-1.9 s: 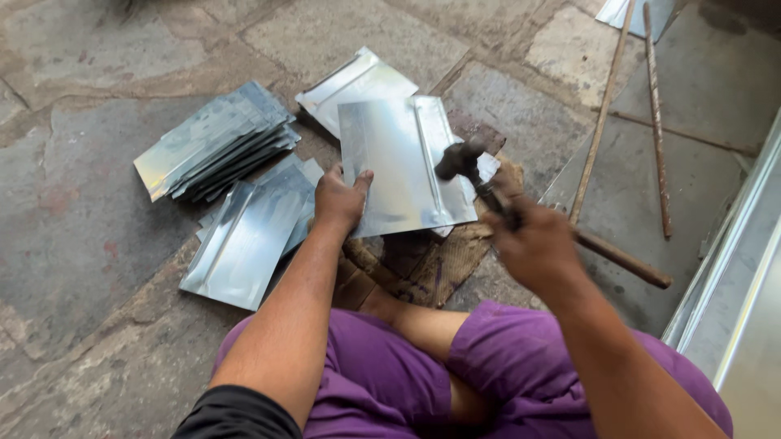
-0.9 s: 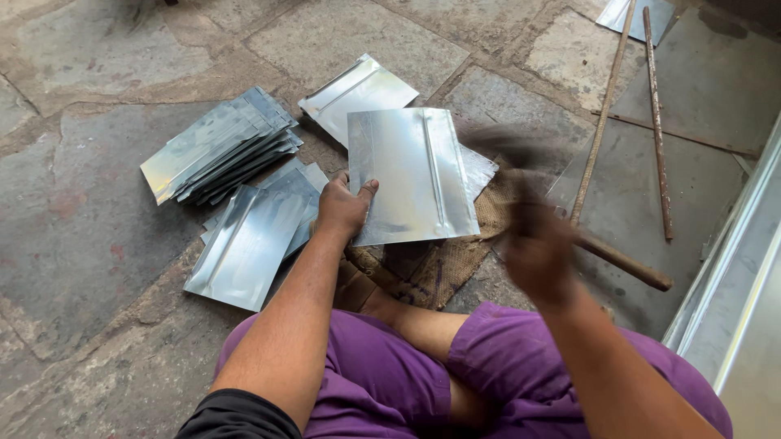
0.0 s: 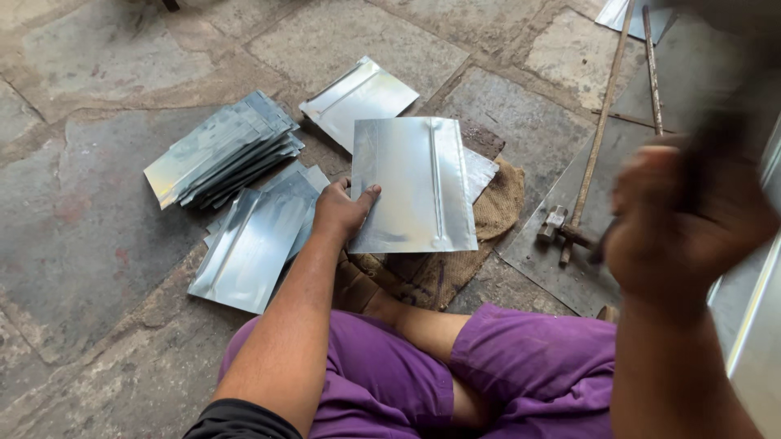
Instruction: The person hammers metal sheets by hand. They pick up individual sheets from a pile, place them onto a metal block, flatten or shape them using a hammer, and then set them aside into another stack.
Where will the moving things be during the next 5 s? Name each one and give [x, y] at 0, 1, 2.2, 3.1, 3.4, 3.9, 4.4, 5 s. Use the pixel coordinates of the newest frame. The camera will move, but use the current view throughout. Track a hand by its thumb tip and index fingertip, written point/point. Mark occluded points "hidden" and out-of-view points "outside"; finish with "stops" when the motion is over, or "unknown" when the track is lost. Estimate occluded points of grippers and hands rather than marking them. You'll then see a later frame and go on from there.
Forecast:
ball-peen hammer: [714, 128] [517, 130] [690, 97] [515, 125] [549, 149] [578, 130] [587, 114] [507, 145]
ridged rectangular metal sheet: [411, 185] [408, 193] [404, 200] [397, 210] [395, 210] [391, 215] stops
left hand: [377, 189]/[358, 186] [378, 197]/[353, 176] [375, 201]/[353, 182] [368, 208]/[343, 182] [367, 210]/[342, 183] [363, 213]/[339, 184] stops
right hand: [627, 179]/[623, 180] [518, 181]/[537, 140] [597, 168]/[597, 158] [516, 173]/[527, 148] [524, 182]/[525, 169] [539, 168]/[546, 144] [537, 163]/[566, 126] [506, 172]/[503, 161]

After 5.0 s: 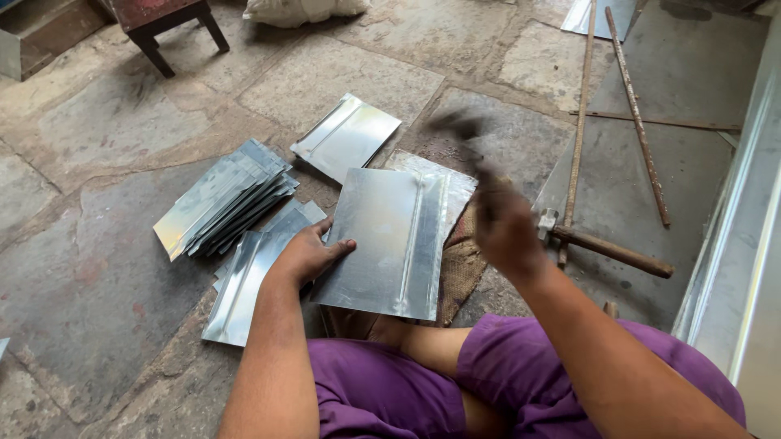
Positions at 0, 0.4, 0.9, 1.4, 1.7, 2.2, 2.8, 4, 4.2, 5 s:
ball-peen hammer: [476, 162] [513, 103] [501, 112] [454, 160] [467, 163] [571, 128] [615, 136] [476, 184] [635, 142] [449, 222]
ridged rectangular metal sheet: [383, 244] [383, 244] [384, 243] [382, 243] [383, 242] [385, 219] [403, 218] [377, 192] stops
left hand: [357, 245]/[332, 218] [357, 244]/[331, 218] [354, 244]/[330, 220] [353, 243]/[330, 219] [351, 243]/[332, 220] [342, 205]/[351, 219] [335, 210]/[344, 189] [352, 195]/[334, 198] [352, 195]/[329, 200] [352, 196]/[336, 200]
right hand: [479, 187]/[474, 177] [499, 165]/[509, 130] [487, 166]/[492, 140] [464, 192]/[465, 171] [475, 198]/[476, 167] [552, 160]/[548, 157] [593, 148]/[590, 152] [478, 207]/[483, 191] [573, 186]/[573, 182] [453, 241]/[456, 216]

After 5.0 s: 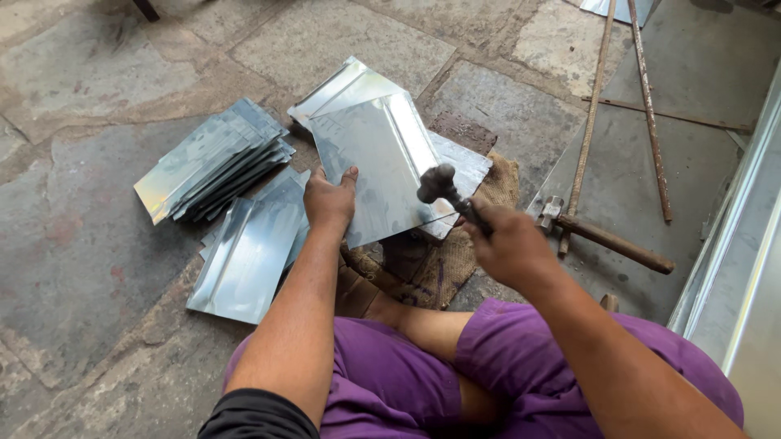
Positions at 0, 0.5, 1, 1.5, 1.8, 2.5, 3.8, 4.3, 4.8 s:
ball-peen hammer: [460, 204] [453, 202] [485, 186] [538, 182] [544, 133] [699, 145] [462, 189] [478, 179] [563, 175]
ridged rectangular metal sheet: [381, 166] [382, 169] [392, 175] [394, 177] [394, 179] [396, 180] [400, 186] [403, 189] [404, 192]
left hand: [355, 168]/[336, 171] [355, 170]/[338, 174] [359, 175]/[343, 178] [359, 177]/[343, 181] [361, 178]/[345, 181] [361, 180]/[347, 183] [365, 182]/[348, 183] [366, 188]/[348, 188] [367, 188]/[352, 188]
right hand: [463, 223]/[467, 198] [465, 207]/[467, 180] [492, 200]/[496, 173] [516, 203]/[515, 189] [539, 177]/[542, 158] [550, 185]/[542, 183] [473, 208]/[479, 184] [486, 205]/[481, 196] [535, 189]/[524, 171]

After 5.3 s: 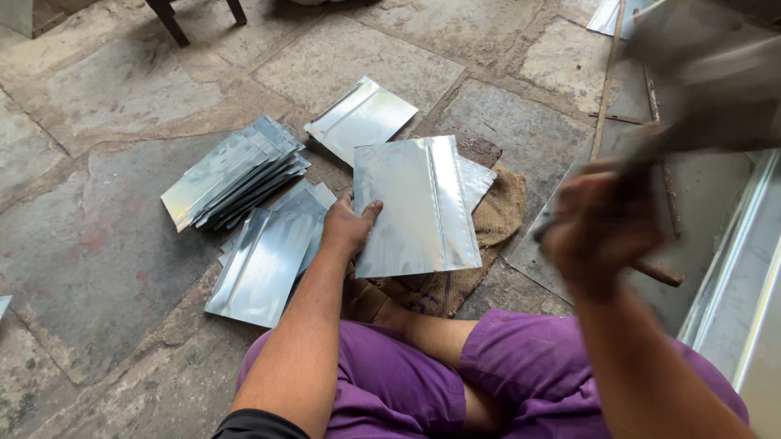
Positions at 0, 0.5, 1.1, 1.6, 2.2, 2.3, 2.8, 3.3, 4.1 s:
ball-peen hammer: [653, 144] [677, 108] [583, 125] [587, 104] [585, 133] [484, 179] [503, 160] [552, 139] [484, 146]
ridged rectangular metal sheet: [414, 206] [414, 208] [414, 212] [413, 215] [414, 217] [414, 219] [411, 223] stops
right hand: [567, 182]/[574, 170] [600, 174]/[611, 142] [537, 177]/[547, 148] [545, 165]/[558, 132] [535, 172]/[553, 137] [487, 207]/[489, 178] [495, 182]/[496, 155] [518, 178]/[527, 140] [491, 178]/[500, 153]

